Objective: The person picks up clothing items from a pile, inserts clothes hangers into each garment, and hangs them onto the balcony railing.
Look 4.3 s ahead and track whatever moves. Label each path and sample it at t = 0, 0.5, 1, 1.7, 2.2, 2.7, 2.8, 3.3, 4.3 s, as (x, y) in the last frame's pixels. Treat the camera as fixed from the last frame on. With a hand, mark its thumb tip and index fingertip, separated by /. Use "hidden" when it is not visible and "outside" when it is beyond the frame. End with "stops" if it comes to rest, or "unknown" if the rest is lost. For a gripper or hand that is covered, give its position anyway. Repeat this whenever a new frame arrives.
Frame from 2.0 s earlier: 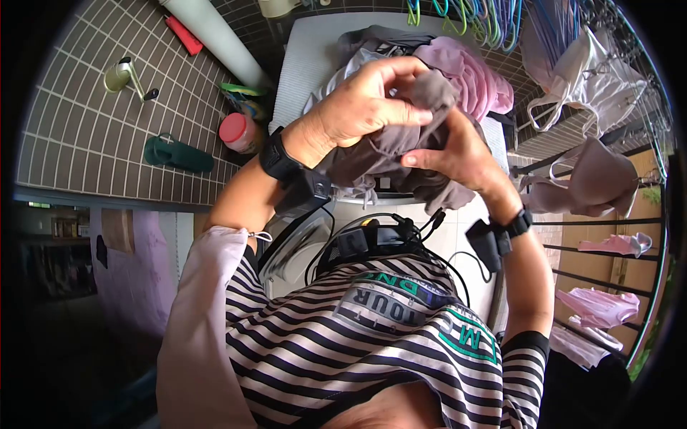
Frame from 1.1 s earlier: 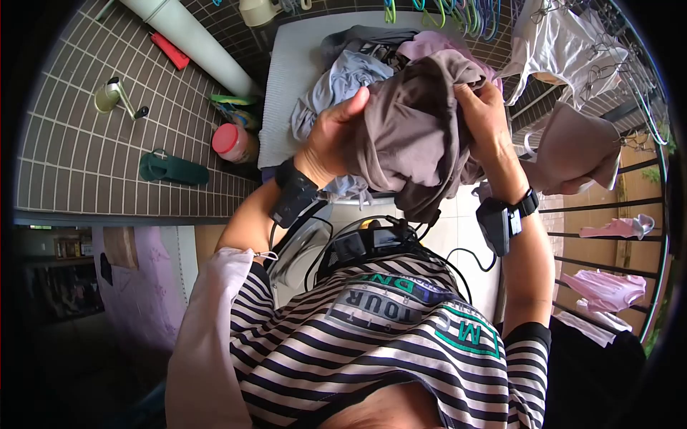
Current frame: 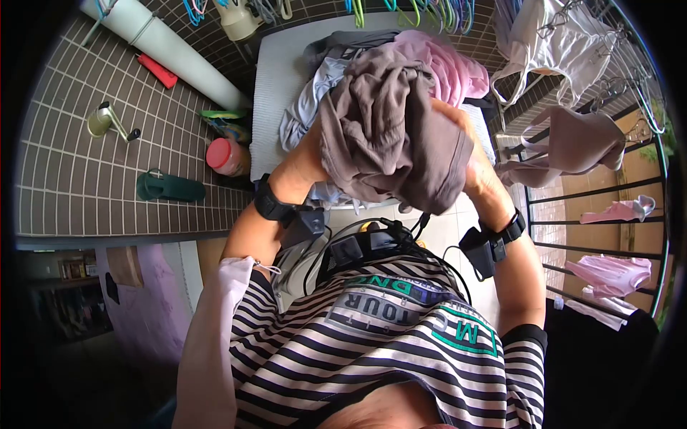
brown garment: (392, 129) (396, 125) (372, 139) (395, 148) (405, 145) (405, 150) (399, 148) (403, 137) (415, 141)
blue clothes hanger: hidden hidden hidden hidden outside outside outside outside (536, 165)
left hand: (324, 134)/(366, 93) (326, 160)/(358, 116) (326, 163)/(354, 130) (262, 92)/(250, 78) (359, 112)/(350, 111) (316, 125)/(319, 116) (323, 132)/(324, 130) (349, 114)/(350, 98) (427, 64)/(418, 69)
right hand: (416, 143)/(409, 115) (436, 112)/(431, 88) (420, 139)/(420, 116) (480, 132)/(480, 115) (466, 164)/(465, 137) (458, 126)/(457, 102) (452, 104)/(452, 85) outside (550, 192)/(543, 174)

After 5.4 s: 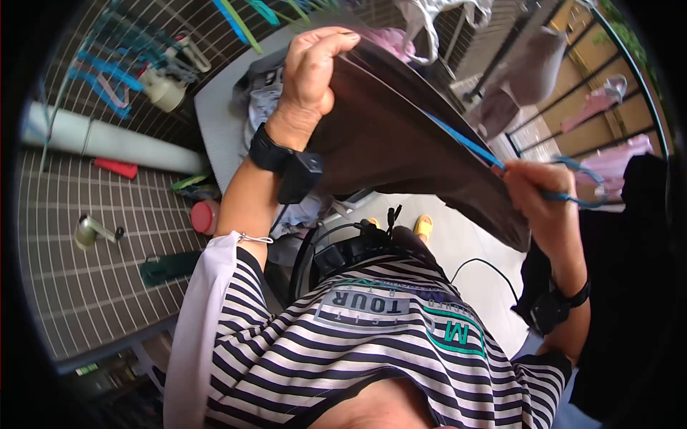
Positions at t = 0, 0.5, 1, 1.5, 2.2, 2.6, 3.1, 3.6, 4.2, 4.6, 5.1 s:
brown garment: (403, 139) (512, 259) (535, 376) (524, 404) (507, 419) outside outside outside outside hidden hidden
blue clothes hanger: (499, 166) (570, 296) (557, 396) (542, 426) outside outside outside outside hidden hidden hidden
left hand: (352, 38)/(362, 39) (546, 200)/(536, 189) (540, 341)/(561, 336) (554, 376)/(558, 376) (546, 389)/(547, 390) (521, 424)/(523, 424) outside (572, 403)/(581, 397) (582, 401)/(591, 393) stops
right hand: (508, 182)/(501, 174) (552, 291)/(552, 282) (555, 387)/(555, 381) (520, 426)/(535, 425) outside outside outside outside unknown

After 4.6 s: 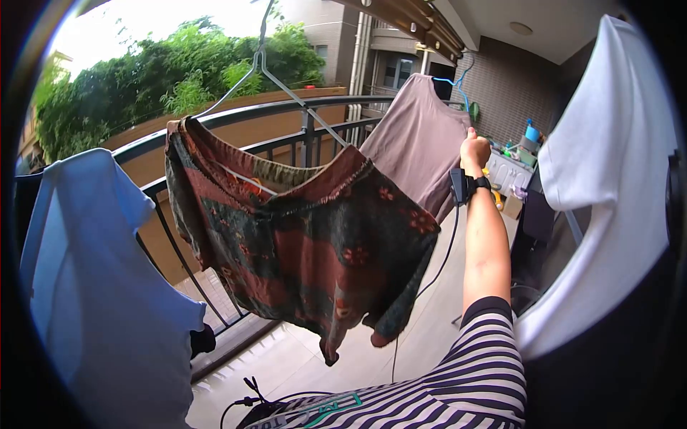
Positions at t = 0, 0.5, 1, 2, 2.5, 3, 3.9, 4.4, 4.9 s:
brown garment: (416, 139) (386, 114) hidden hidden hidden hidden hidden hidden hidden
blue clothes hanger: (456, 86) (411, 85) hidden hidden hidden hidden hidden hidden hidden
left hand: (155, 331)/(135, 319) (145, 340)/(122, 330) (121, 360)/(95, 347) unknown
right hand: (470, 128)/(470, 145) (411, 114)/(419, 123) (167, 356)/(170, 351) unknown

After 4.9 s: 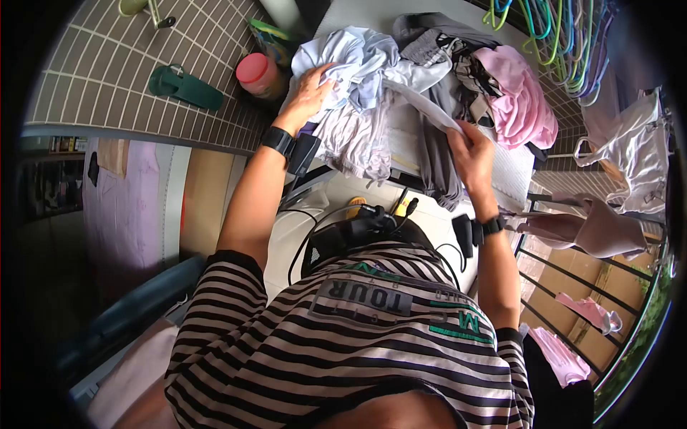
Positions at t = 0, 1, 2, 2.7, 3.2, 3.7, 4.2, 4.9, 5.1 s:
white printed child's garment: (363, 131) (430, 133) (385, 147) (337, 144) (350, 147) (327, 105) (316, 88) (386, 119) (436, 165)
black clothes hanger: hidden hidden hidden hidden hidden outside (440, 62) (491, 225) (527, 336)
left hand: (333, 81)/(335, 66) (420, 180)/(429, 160) (338, 149)/(351, 114) (283, 130)/(293, 129) (283, 143)/(293, 133) (259, 68)/(280, 54) (232, 18)/outside (270, 36)/(297, 17) (336, 75)/(356, 66)
right hand: (451, 135)/(455, 128) (527, 45)/(520, 5) (484, 145)/(477, 120) outside unknown

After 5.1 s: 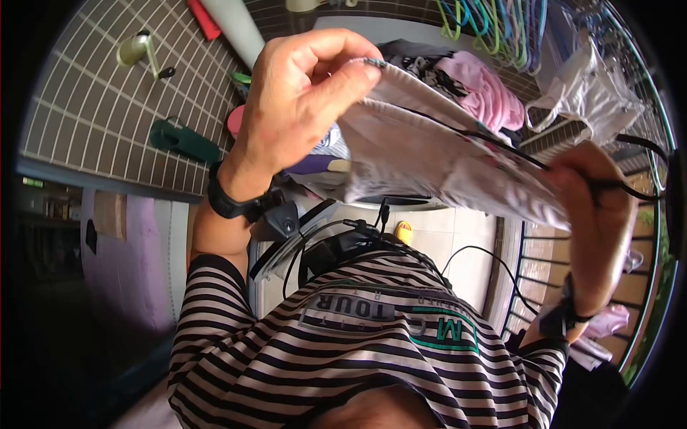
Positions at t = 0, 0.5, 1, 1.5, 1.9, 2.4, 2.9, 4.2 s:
white printed child's garment: (429, 156) (555, 258) (578, 290) (569, 311) (536, 393) outside (545, 424) hidden
black clothes hanger: (531, 161) (593, 260) (613, 287) (595, 308) (552, 404) hidden hidden hidden
left hand: (368, 70)/(375, 67) (562, 186)/(558, 181) (583, 256)/(586, 247) (581, 282)/(591, 269) (538, 260)/(544, 257) (527, 254)/(529, 252) (532, 259)/(533, 254) (418, 111)/(417, 85)
right hand: (565, 176)/(557, 173) (599, 258)/(592, 261) (605, 285)/(603, 273) (586, 340)/(582, 348) (541, 420)/(535, 422) outside outside (512, 267)/(512, 263)

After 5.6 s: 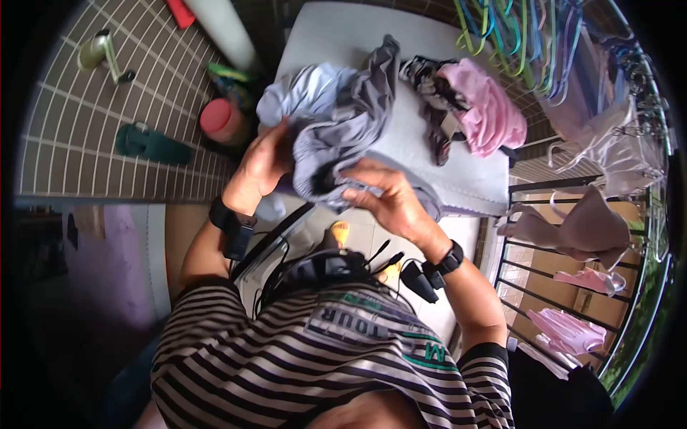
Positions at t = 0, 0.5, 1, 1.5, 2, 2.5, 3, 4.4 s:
gray elastic-waist pants: (338, 145) (361, 216) (452, 246) (488, 236) (523, 238) (517, 256) (518, 259) (460, 271)
left hand: (293, 122)/(320, 123) (344, 183)/(346, 162) (453, 231)/(460, 195) (497, 233)/(503, 223) (556, 322)/(563, 306) (500, 320)/(514, 305) (528, 310)/(551, 289) (535, 215)/(549, 207)
right hand: (345, 197)/(341, 179) (405, 255)/(406, 232) (509, 238)/(504, 228) (530, 220)/(542, 206) (488, 250)/(484, 240) (523, 245)/(527, 229) (502, 228)/(511, 208) (457, 272)/(450, 232)

